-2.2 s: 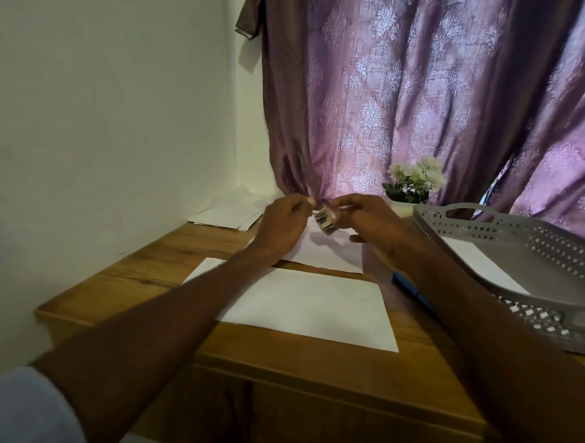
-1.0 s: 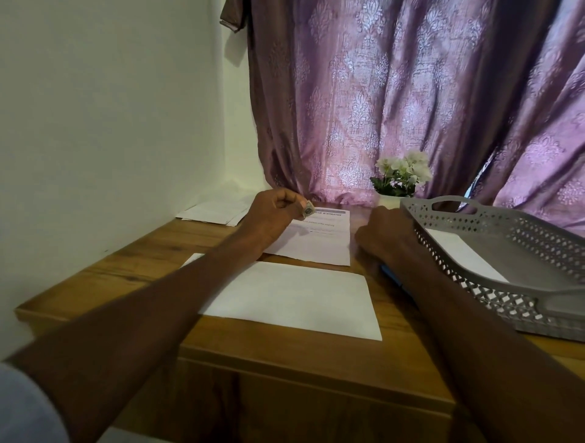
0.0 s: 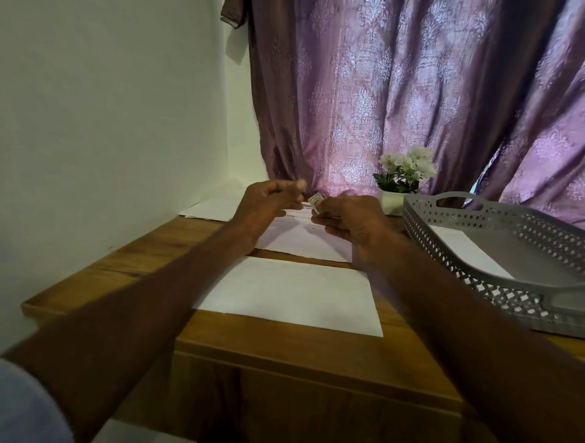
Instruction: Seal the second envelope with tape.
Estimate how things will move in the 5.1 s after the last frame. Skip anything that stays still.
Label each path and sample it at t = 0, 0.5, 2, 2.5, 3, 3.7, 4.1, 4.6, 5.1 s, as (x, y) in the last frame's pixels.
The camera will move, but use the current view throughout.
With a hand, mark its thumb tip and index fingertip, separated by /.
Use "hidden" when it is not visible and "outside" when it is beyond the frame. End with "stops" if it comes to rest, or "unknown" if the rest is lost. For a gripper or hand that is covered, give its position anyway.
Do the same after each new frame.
stamp-like piece of tape: (316, 202) (311, 203) (310, 200) (310, 200) (303, 203) (307, 200) (321, 195) (307, 199) (312, 208)
left hand: (302, 185)/(301, 192) (304, 198)/(306, 195) (305, 194)/(305, 197) (307, 196)/(305, 202) (303, 194)/(303, 201) (304, 200)/(300, 202) (290, 178)/(289, 199) (299, 197)/(299, 201) (304, 210)/(305, 209)
right hand: (316, 203)/(322, 202) (309, 202)/(315, 204) (309, 203)/(310, 208) (308, 203)/(310, 209) (310, 198)/(316, 209) (312, 204)/(314, 205) (326, 193)/(329, 196) (317, 197)/(324, 206) (315, 209)/(313, 202)

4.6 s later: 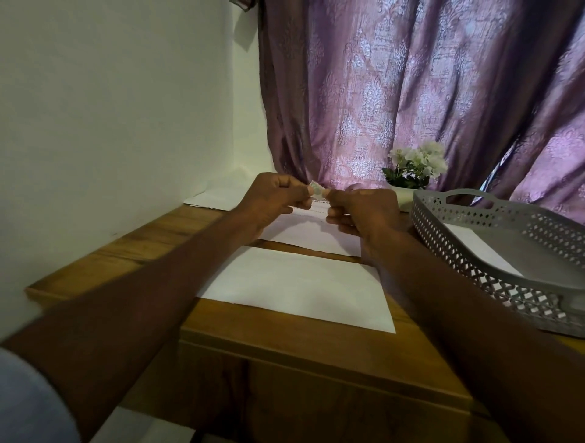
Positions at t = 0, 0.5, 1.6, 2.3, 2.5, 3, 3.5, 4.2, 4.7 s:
stamp-like piece of tape: (316, 190) (321, 200) (360, 265) (376, 313) stops
left hand: (308, 188)/(308, 192) (313, 201)/(313, 201) (359, 260)/(362, 247) (363, 276)/(366, 263) (365, 276)/(367, 264) (363, 279)/(367, 264) (379, 283)/(361, 269) (378, 292)/(368, 272) (375, 292)/(370, 274)
right hand: (327, 188)/(333, 199) (325, 201)/(323, 193) (353, 258)/(357, 249) (374, 311)/(374, 300) (374, 314)/(374, 300) (365, 316)/(366, 281) (368, 321)/(377, 290) (363, 308)/(386, 294) (371, 296)/(386, 290)

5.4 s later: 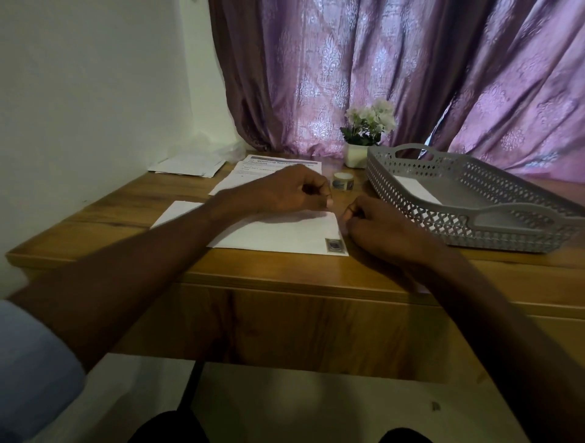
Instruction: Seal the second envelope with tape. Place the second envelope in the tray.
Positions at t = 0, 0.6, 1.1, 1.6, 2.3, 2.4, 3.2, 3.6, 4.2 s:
stamp-like piece of tape: (335, 246) (335, 246) (335, 246) (335, 245) (344, 220) (355, 191) hidden hidden hidden
long white envelope: (258, 230) (258, 230) (253, 229) (250, 223) (283, 152) (305, 110) (428, 179) (422, 196) (414, 192)
left hand: (329, 201)/(326, 206) (187, 189)/(174, 184) (180, 201)/(164, 230) (171, 202)/(166, 176) (183, 115)/(177, 108) (208, 74)/(204, 63) (387, 134)/(371, 127) (383, 138)/(386, 142) (382, 158)/(374, 156)
right hand: (347, 220)/(342, 222) (352, 215)/(345, 234) (340, 221)/(338, 228) (336, 219)/(336, 227) (308, 127)/(306, 126) (336, 94)/(337, 94) (459, 181)/(463, 178) (442, 204)/(458, 203) (435, 202)/(448, 202)

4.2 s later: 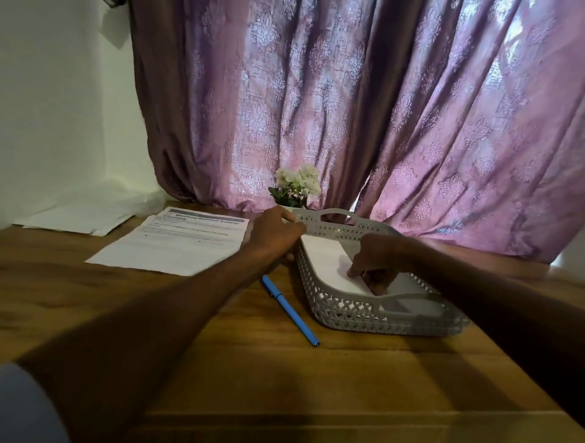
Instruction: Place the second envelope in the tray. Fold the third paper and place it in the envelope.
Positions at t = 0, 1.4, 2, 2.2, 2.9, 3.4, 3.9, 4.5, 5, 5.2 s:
printed sheet of paper: (178, 240) (178, 243) (171, 246) (165, 244) (172, 239) (166, 246) (174, 243) (165, 258) (164, 256) (171, 247)
left hand: (302, 226)/(295, 223) (166, 233)/(145, 228) (175, 217)/(156, 215) (150, 198)/(143, 188) (126, 197)/(141, 189) (120, 199)/(115, 206) (120, 193)/(117, 195) (102, 193)/(118, 192) (106, 185)/(100, 194) (78, 167)/(94, 187)
right hand: (353, 275)/(365, 274) (151, 267)/(186, 240) (143, 267)/(185, 240) (155, 257)/(188, 244) (205, 206)/(227, 202) (219, 209)/(224, 211) (229, 210)/(229, 206) (233, 209)/(225, 205) (225, 210)/(231, 201) (232, 205)/(238, 198)

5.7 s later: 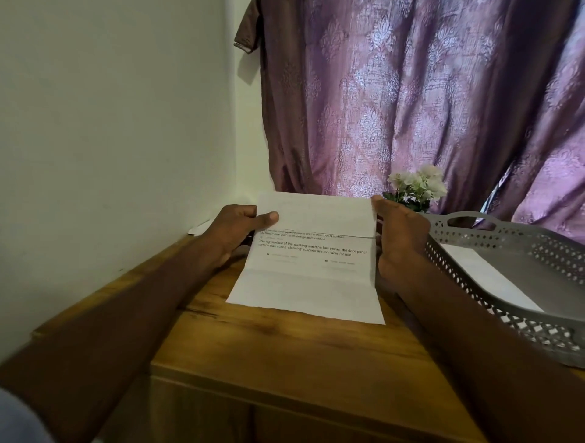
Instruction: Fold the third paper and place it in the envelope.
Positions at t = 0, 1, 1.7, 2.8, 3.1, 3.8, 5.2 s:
printed sheet of paper: (313, 256) (310, 245) (300, 252) (300, 235) (303, 223) (303, 225) (281, 279)
left hand: (278, 218)/(274, 219) (264, 217)/(256, 221) (249, 203)/(254, 208) (259, 204)/(254, 206) (259, 202)/(255, 205) (248, 209)/(256, 204) (267, 269)/(262, 252)
right hand: (372, 197)/(371, 203) (358, 221)/(358, 209) (361, 228)/(349, 218) (350, 220)/(357, 214) (372, 197)/(370, 209) (361, 226)/(352, 214) (298, 261)/(299, 246)

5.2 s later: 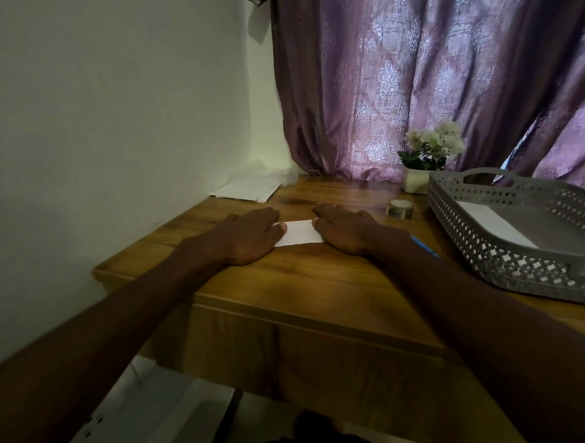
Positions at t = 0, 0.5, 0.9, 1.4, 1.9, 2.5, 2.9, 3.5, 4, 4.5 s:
printed sheet of paper: (298, 232) (291, 231) (313, 223) (319, 211) (324, 207) stops
long white envelope: (247, 189) (247, 189) (247, 189) (247, 189) (247, 189) (236, 185) (280, 156) (293, 209) (268, 204) (264, 221)
left hand: (285, 223)/(280, 209) (272, 223)/(264, 220) (276, 222)/(268, 227) (239, 189)/(240, 188) (221, 200)/(221, 192) (216, 154)/(218, 162) (209, 148)/(219, 154) (342, 168)/(339, 174) (294, 161)/(293, 171) (260, 179)/(267, 167)
right hand: (314, 217)/(314, 204) (311, 206)/(311, 205) (310, 217)/(315, 211) (312, 203)/(321, 187) (260, 194)/(261, 196) (238, 181)/(238, 180) (327, 143)/(324, 128) (351, 155)/(338, 140) (354, 165)/(347, 152) (314, 209)/(323, 212)

